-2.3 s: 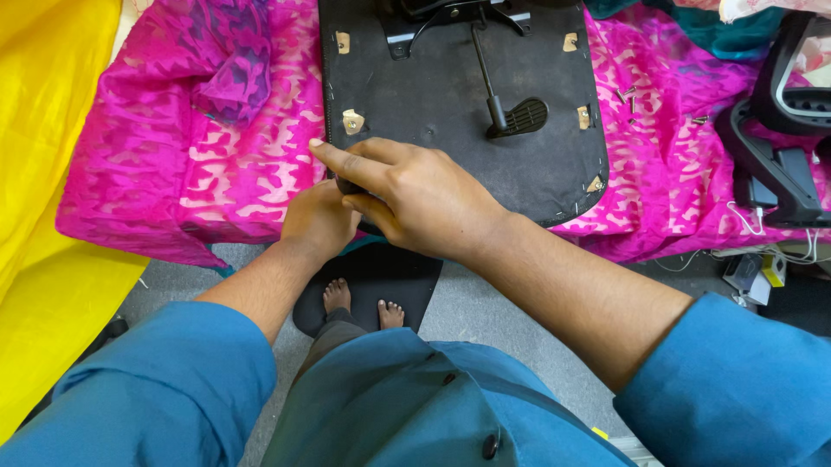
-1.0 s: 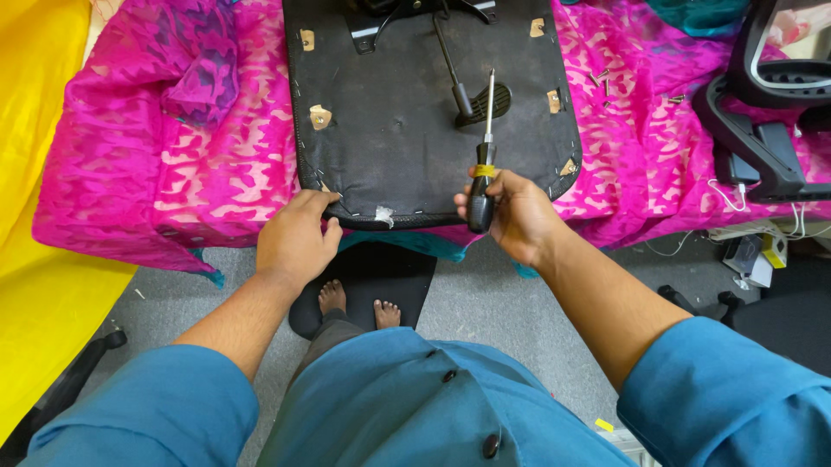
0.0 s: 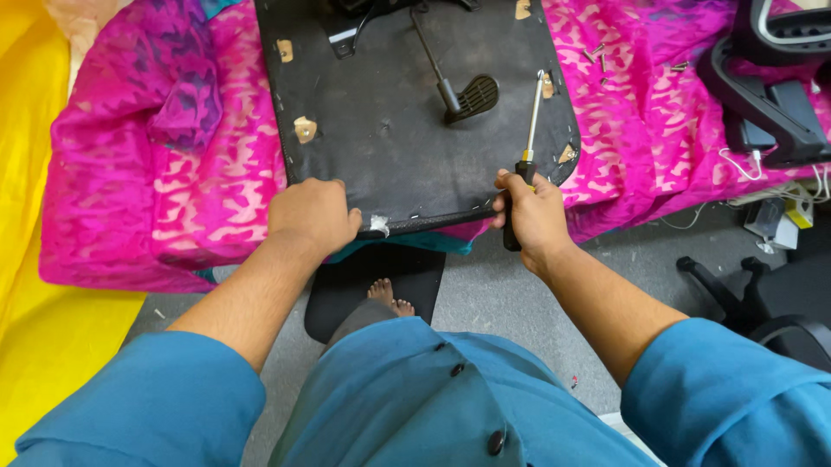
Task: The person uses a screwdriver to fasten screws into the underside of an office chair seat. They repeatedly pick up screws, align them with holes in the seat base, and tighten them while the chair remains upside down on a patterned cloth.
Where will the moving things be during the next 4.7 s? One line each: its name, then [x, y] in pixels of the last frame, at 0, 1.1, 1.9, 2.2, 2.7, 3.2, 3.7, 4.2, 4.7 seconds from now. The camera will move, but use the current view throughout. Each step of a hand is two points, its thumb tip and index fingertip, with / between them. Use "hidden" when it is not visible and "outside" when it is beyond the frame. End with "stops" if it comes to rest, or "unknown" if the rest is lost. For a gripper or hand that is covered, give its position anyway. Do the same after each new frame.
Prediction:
black and yellow screwdriver: [527, 161] [598, 96] [575, 65] [573, 75] [577, 10] outside outside outside outside
small silver screw: [602, 82] [602, 82] hidden hidden hidden [491, 24] [463, 16] outside outside
left hand: [353, 215]/[331, 206] [499, 83]/[496, 63] [509, 64]/[489, 62] [517, 72]/[481, 68] [551, 24]/[550, 6] [505, 29]/[500, 10] [472, 16]/[465, 8] outside outside
right hand: [501, 171]/[498, 185] [575, 102]/[577, 114] [584, 79]/[581, 69] [580, 88]/[584, 86] [561, 27]/[564, 35] outside/[533, 1] outside outside outside

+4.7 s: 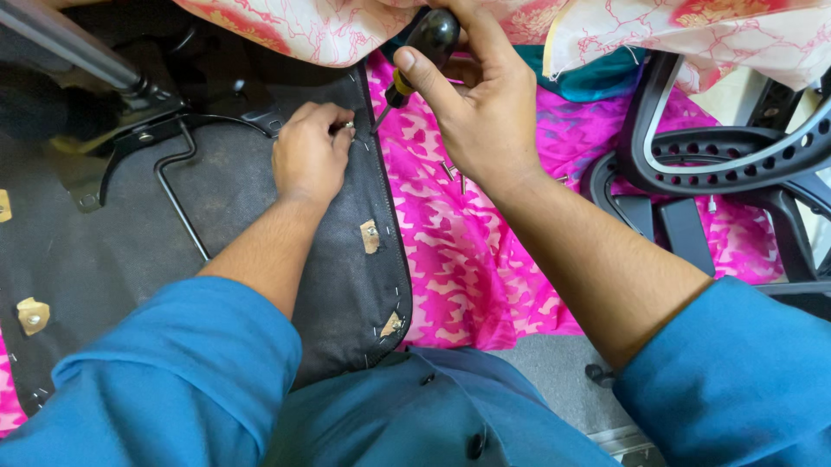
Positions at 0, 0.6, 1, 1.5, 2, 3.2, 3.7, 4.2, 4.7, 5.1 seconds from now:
black and yellow screwdriver: [399, 91] [372, 77] [346, 69] [340, 58] [331, 66] [350, 76] [347, 68] [361, 62] [366, 63] [369, 64]
small silver screw: [348, 126] [352, 129] [354, 128] [356, 128] [354, 124] hidden hidden hidden [366, 148] [367, 149]
left hand: [350, 132]/[349, 120] [359, 131]/[353, 120] [364, 132]/[357, 126] [359, 133]/[355, 122] [357, 127]/[349, 119] [375, 100]/[347, 56] [363, 76]/[317, 29] [354, 87]/[333, 12] outside [427, 17]/[364, 34]
right hand: [405, 58]/[432, 7] [369, 48]/outside [336, 77]/outside [327, 69]/outside [314, 95]/[289, 16] [342, 84]/[325, 3] [322, 73]/[340, 17] outside [379, 105]/[364, 33] [375, 87]/[395, 34]

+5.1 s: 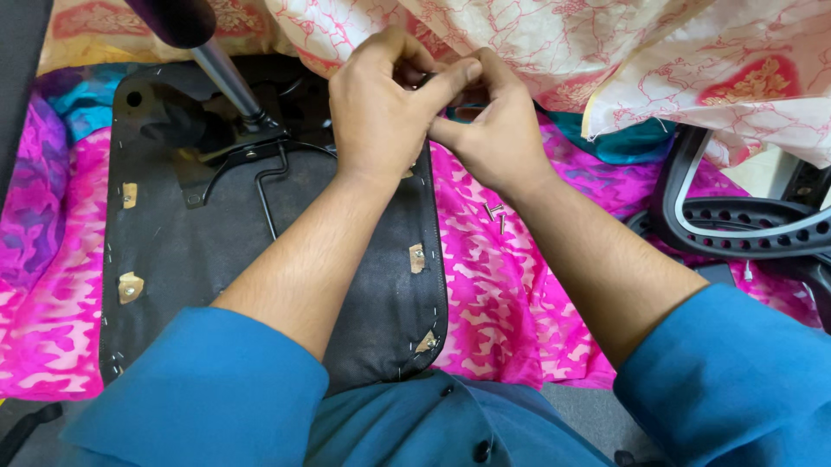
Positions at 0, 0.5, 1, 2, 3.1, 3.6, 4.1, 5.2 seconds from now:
black and yellow screwdriver: [423, 99] hidden hidden [415, 115] [421, 121] [413, 114] [445, 116] [427, 123]
left hand: [474, 64]/[423, 74] [435, 73]/[419, 26] [467, 33]/outside [412, 177]/[401, 142] [428, 150]/[413, 101] [429, 109]/[414, 65] [414, 71]/[414, 32] [431, 87]/[435, 51]
right hand: [425, 118]/[446, 79] [478, 22]/outside [424, 133]/[424, 80] [417, 112]/[412, 52] [414, 86]/[449, 84] [415, 56]/[442, 79] [492, 34]/[424, 11] [478, 29]/[434, 15]

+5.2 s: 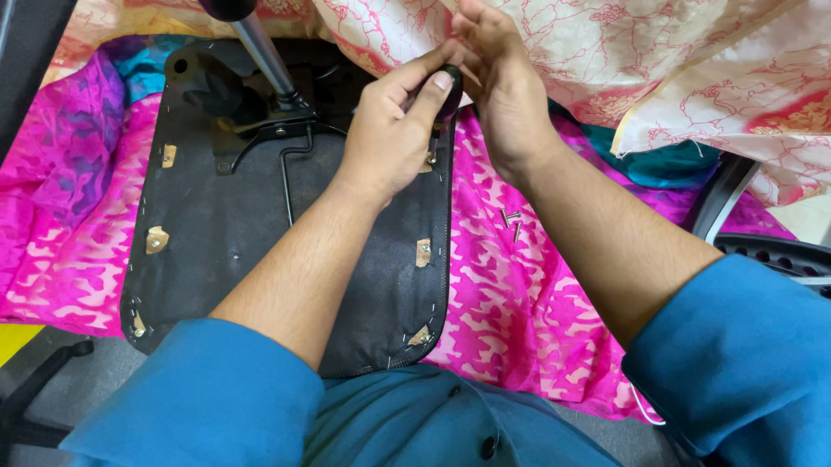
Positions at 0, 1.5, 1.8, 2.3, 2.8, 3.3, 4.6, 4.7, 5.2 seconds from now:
black and yellow screwdriver: [443, 109] [427, 111] [439, 111] [433, 113] [439, 98] [470, 103] [460, 93] [457, 95] [437, 106]
left hand: [449, 73]/[459, 40] [433, 77]/[430, 38] [427, 86]/[426, 45] [419, 5]/outside [472, 73]/[439, 68] [457, 71]/[451, 23] [458, 83]/[463, 39] [446, 63]/[434, 25] [452, 4]/[437, 7]
right hand: [501, 21]/[463, 7] [471, 63]/[452, 31] [456, 29]/outside [434, 115]/[426, 51] [434, 100]/[469, 76] [496, 32]/outside [491, 13]/outside [484, 27]/[442, 11] [431, 105]/[433, 55]

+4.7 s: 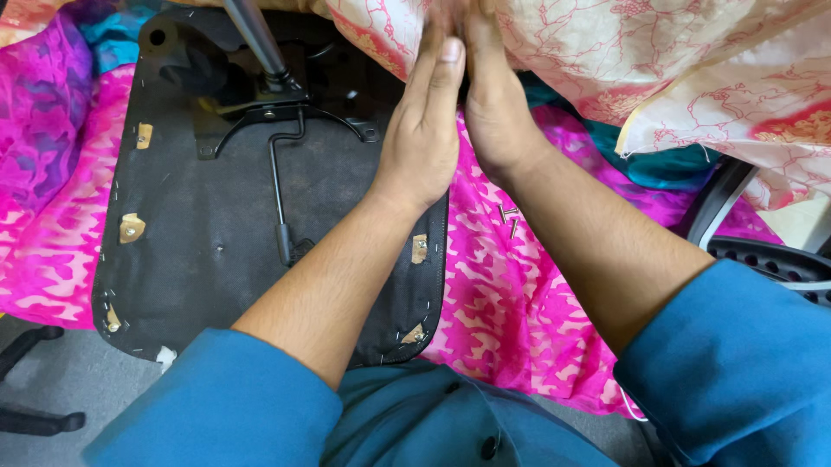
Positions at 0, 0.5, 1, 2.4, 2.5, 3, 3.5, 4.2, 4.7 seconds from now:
black and yellow screwdriver: [455, 88] [435, 99] [427, 101] [427, 107] [427, 107] [424, 100] [430, 97] [431, 109] [446, 93]
left hand: [445, 54]/[433, 12] outside [433, 59]/[424, 19] [411, 170]/[418, 162] [412, 174]/[418, 165] [427, 191]/[427, 156] [429, 180]/[417, 141] [437, 145]/[411, 92] [459, 98]/[461, 38]
right hand: [487, 16]/outside [428, 97]/[431, 44] [465, 54]/[457, 31] [414, 106]/[405, 65] [413, 109]/[409, 68] [417, 104]/[411, 55] [427, 86]/[416, 40] [418, 92]/[431, 49] [464, 40]/[459, 27]

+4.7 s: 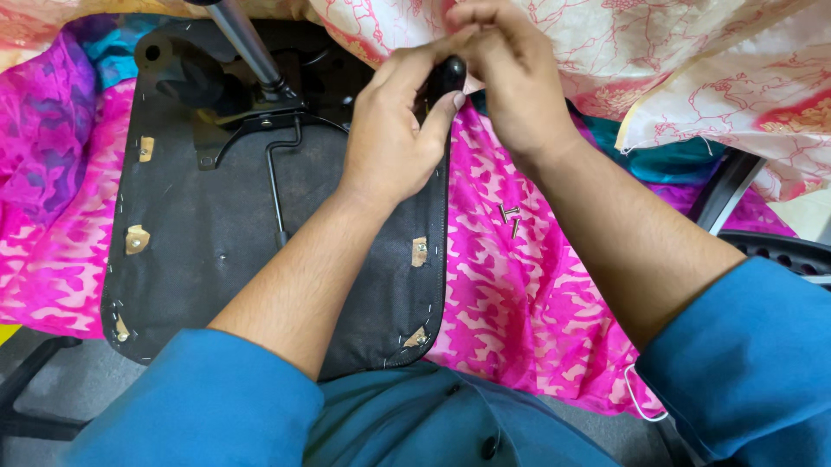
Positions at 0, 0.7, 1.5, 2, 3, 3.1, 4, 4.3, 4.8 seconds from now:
black and yellow screwdriver: [441, 96] [447, 96] [454, 97] [435, 109] [422, 112] [418, 108] [489, 67] [483, 148] [519, 220]
left hand: [455, 100]/[455, 40] [467, 7]/outside [464, 66]/[449, 71] [381, 106]/[409, 93] [423, 182]/[420, 144] [423, 183]/[419, 144] [407, 202]/[387, 160] [396, 228]/[394, 199] [402, 229]/[397, 199]
right hand: [458, 42]/[454, 28] [465, 100]/[440, 49] [451, 96]/[456, 38] [426, 114]/[402, 56] [427, 106]/[401, 38] [418, 110]/[395, 43] [570, 41]/[576, 47] [482, 159]/[486, 157] [497, 239]/[495, 238]

